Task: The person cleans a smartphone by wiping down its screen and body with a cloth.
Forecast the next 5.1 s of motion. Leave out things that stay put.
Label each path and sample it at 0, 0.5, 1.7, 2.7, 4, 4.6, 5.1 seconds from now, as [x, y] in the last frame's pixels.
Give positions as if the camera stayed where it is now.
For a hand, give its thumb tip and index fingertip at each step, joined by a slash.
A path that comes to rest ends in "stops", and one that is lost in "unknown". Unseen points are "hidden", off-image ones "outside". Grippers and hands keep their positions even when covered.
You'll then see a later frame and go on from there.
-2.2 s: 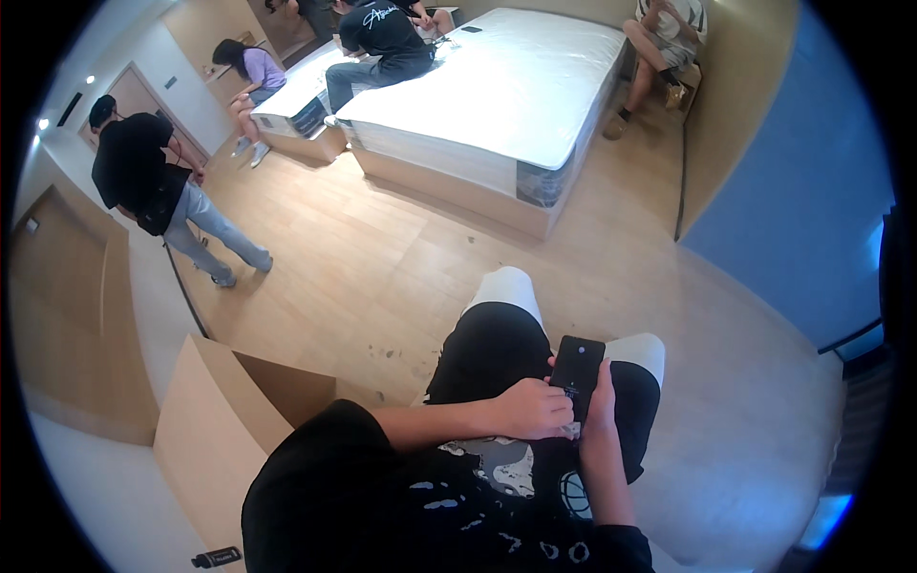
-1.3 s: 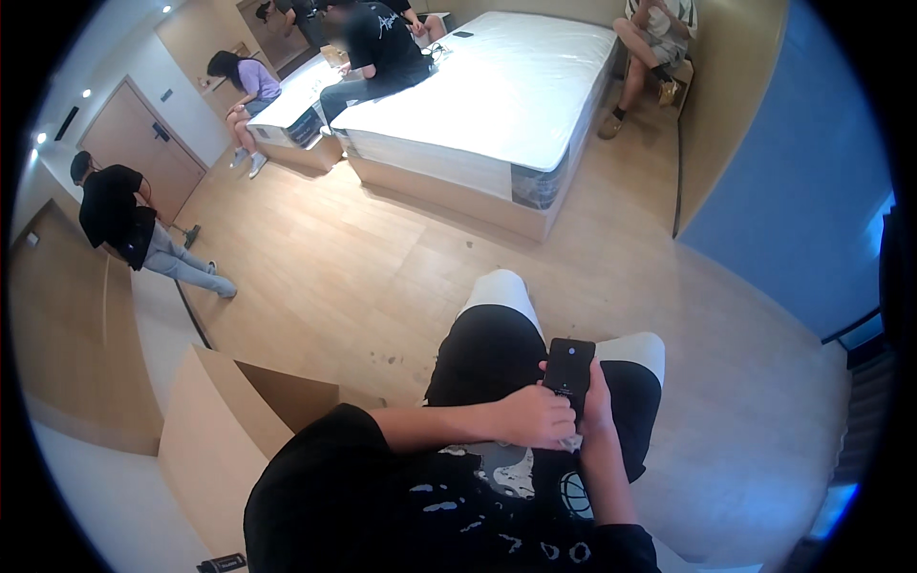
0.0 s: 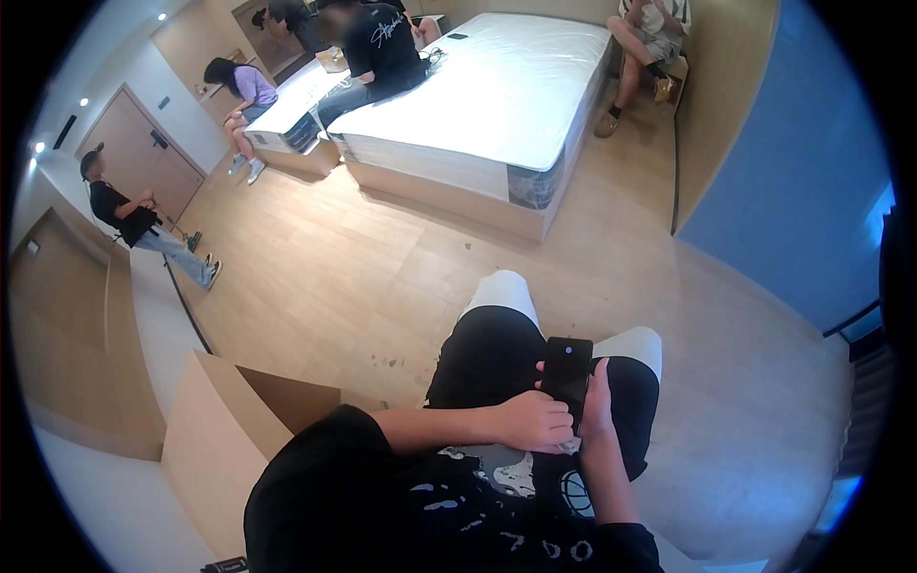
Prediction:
small grey cleaning cloth: [569, 444] [572, 405] [565, 441] [571, 387] [561, 444] [568, 391] [557, 356]
left hand: [564, 444]/[558, 433] [565, 408]/[562, 395] [554, 440]/[557, 430] [569, 398]/[561, 380] [557, 452]/[554, 431] [566, 400]/[555, 383] [566, 369]/[547, 343]
right hand: [610, 355]/[552, 355] [604, 358]/[557, 360] [609, 355]/[563, 351] [600, 360]/[554, 358] [612, 365]/[556, 357] [601, 369]/[560, 364] [575, 371]/[541, 373]

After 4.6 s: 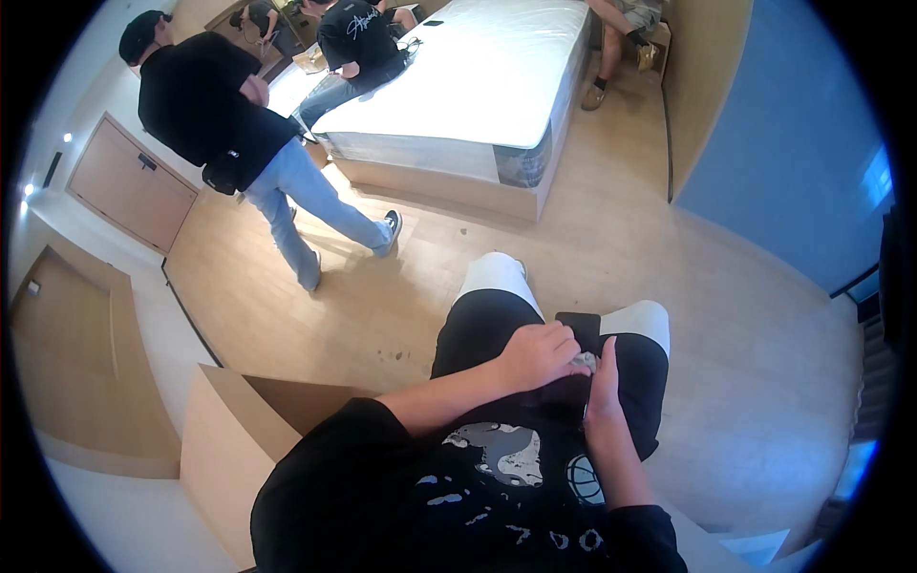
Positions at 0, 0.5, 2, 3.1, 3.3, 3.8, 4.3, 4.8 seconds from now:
small grey cleaning cloth: [582, 362] [568, 327] [567, 345] [575, 353] [577, 353] [574, 352] [571, 311] [564, 313]
left hand: [581, 372]/[568, 355] [578, 340]/[555, 315] [556, 337]/[557, 331] [560, 363]/[565, 345] [563, 362]/[568, 343] [572, 361]/[564, 343] [568, 322]/[563, 304] [559, 323]/[560, 305]
right hand: [612, 338]/[571, 336] [586, 342]/[553, 346] [584, 339]/[560, 337] [588, 338]/[563, 339] [593, 337]/[562, 336] [596, 334]/[566, 332] [599, 335]/[554, 336] [596, 336]/[550, 337]

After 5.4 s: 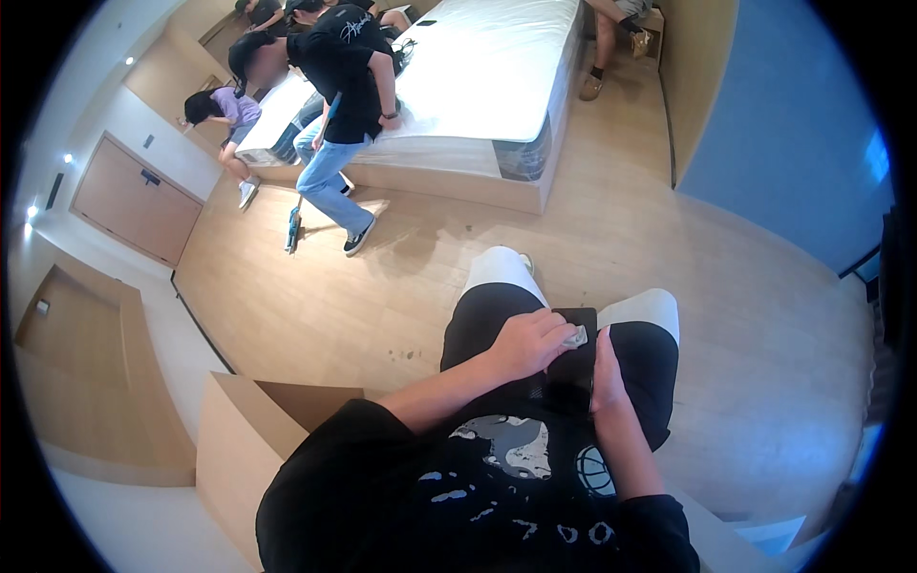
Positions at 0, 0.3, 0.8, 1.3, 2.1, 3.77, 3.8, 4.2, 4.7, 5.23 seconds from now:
black smartphone: [572, 360] [575, 357] [575, 352] [607, 331] [582, 351] stops
small grey cleaning cloth: [575, 338] [578, 373] [583, 326] [631, 331] [604, 337] [579, 341] [581, 347] [563, 394] [581, 349] [581, 348]
left hand: [568, 346]/[572, 332] [567, 379]/[576, 367] [570, 337]/[577, 322] [621, 340]/[630, 323] [592, 348]/[602, 332] [573, 351]/[575, 337] [573, 356]/[575, 341] [554, 399]/[560, 387] [574, 358]/[576, 345] [573, 358]/[577, 341]
right hand: [601, 327]/[561, 326] [608, 324]/[568, 322] [607, 319]/[567, 316] [647, 302]/[607, 299] [627, 316]/[581, 313] [619, 322]/[578, 318] [620, 321]/[579, 317] [613, 319]/[572, 315] [616, 321]/[582, 317] [623, 320]/[580, 314]

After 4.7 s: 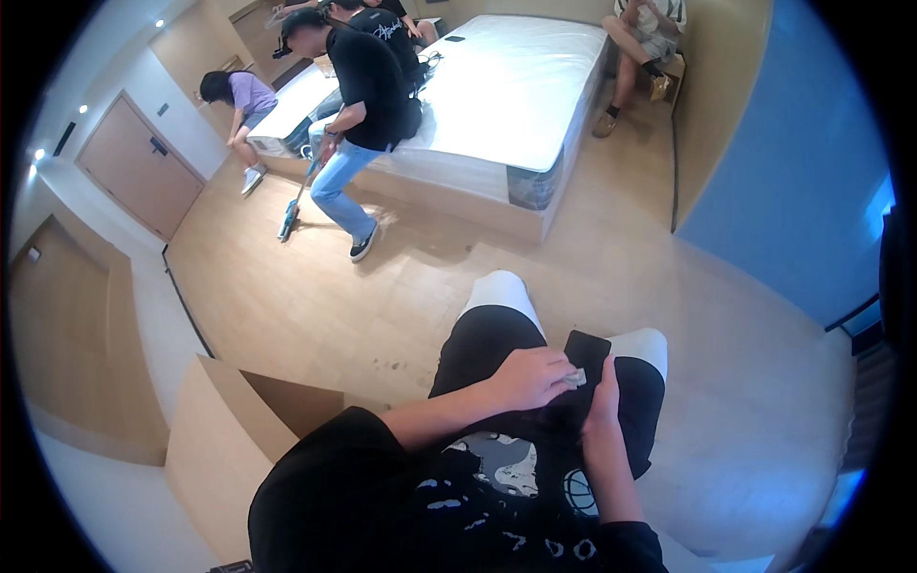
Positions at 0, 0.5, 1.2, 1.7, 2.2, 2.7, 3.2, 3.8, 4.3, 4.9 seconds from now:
black smartphone: [576, 382] [571, 386] [563, 392] [561, 395] [561, 392] [577, 395] [587, 399] [584, 402] [578, 404] [575, 400]
small grey cleaning cloth: [575, 378] [577, 377] [585, 391] [586, 366] [582, 409] [592, 425] [602, 366] [599, 365] [593, 363] [641, 382]
left hand: [567, 386]/[570, 374] [568, 386]/[573, 371] [580, 398]/[582, 386] [577, 375]/[578, 363] [574, 415]/[573, 409] [578, 426]/[579, 421] [610, 359]/[610, 352] [601, 361]/[605, 349] [596, 364]/[597, 352] [636, 393]/[630, 381]
right hand: [609, 355]/[577, 349] [616, 356]/[575, 346] [619, 365]/[571, 345] [611, 368]/[559, 358] [613, 364]/[566, 351] [610, 372]/[584, 361] [630, 377]/[592, 368] [690, 380]/[659, 336] [682, 374]/[641, 336] [688, 374]/[630, 335]

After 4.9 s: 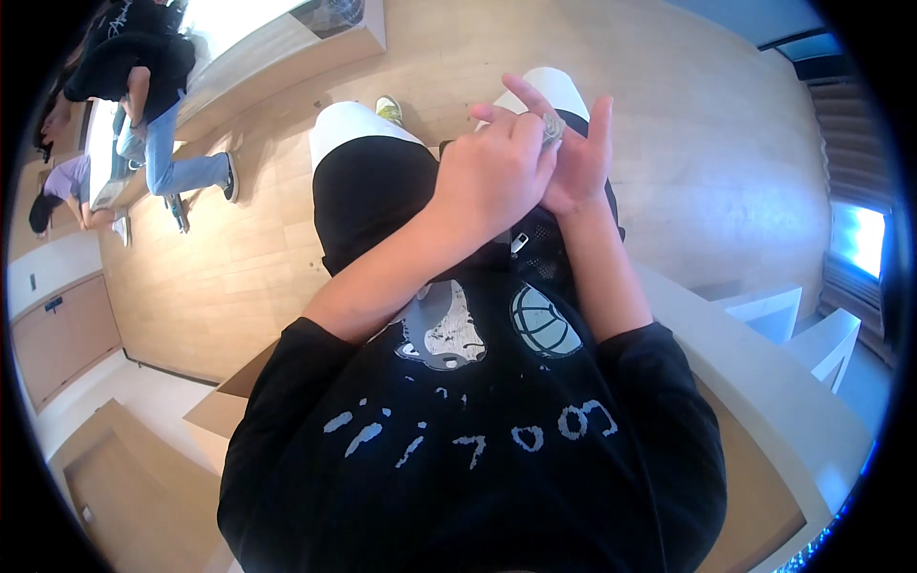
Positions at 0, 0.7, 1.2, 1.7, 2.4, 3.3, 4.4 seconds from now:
black smartphone: [473, 198] [473, 198] [473, 198] [473, 198] [473, 198] [473, 198] [462, 215]
small grey cleaning cloth: [549, 130] [557, 124] [558, 142] [577, 239] [559, 231] [492, 195] [480, 166]
left hand: [551, 148]/[533, 135] [547, 148]/[534, 133] [560, 163]/[538, 151] [574, 235]/[554, 234] [551, 224]/[535, 216] [482, 208]/[484, 190] [473, 184]/[476, 162]
right hand: [613, 98]/[501, 80] [609, 99]/[490, 87] [615, 106]/[498, 83] [610, 109]/[501, 87] [608, 111]/[503, 89] [583, 110]/[492, 91] [519, 129]/[453, 135]

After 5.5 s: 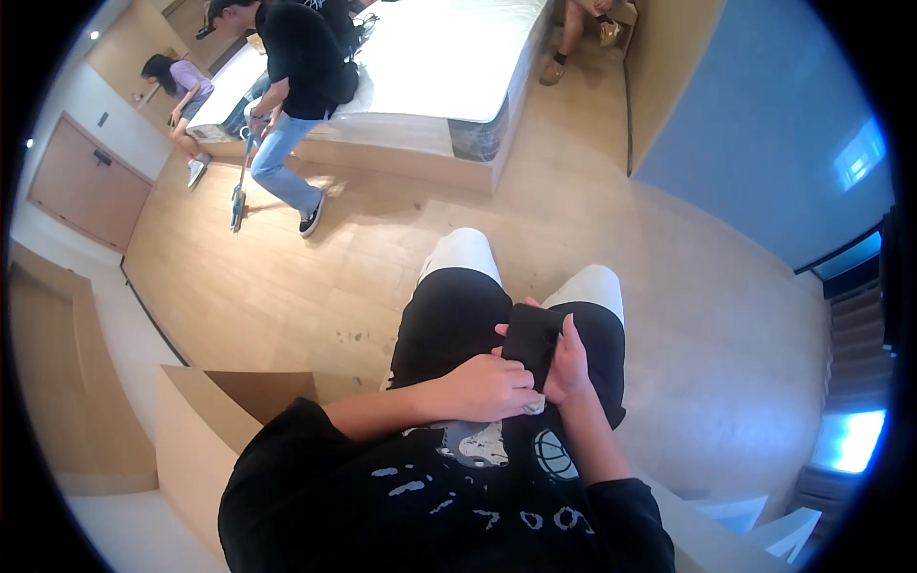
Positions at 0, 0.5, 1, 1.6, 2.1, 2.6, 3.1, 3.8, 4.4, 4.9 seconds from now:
black smartphone: [526, 354] [531, 354] [530, 356] [534, 351] [535, 348] [533, 341] [531, 335] [532, 339] [535, 337] [538, 325]
small grey cleaning cloth: [533, 405] [539, 355] [544, 365] [561, 381] [506, 269] [519, 271] [525, 275] [529, 276] [529, 276] [520, 271]
left hand: [525, 406]/[534, 399] [527, 363]/[540, 346] [536, 371]/[544, 356] [551, 395]/[564, 373] [510, 259]/[512, 260] [521, 257]/[526, 266] [528, 261]/[531, 273] [533, 262]/[531, 271] [528, 263]/[524, 268] [523, 257]/[523, 268]

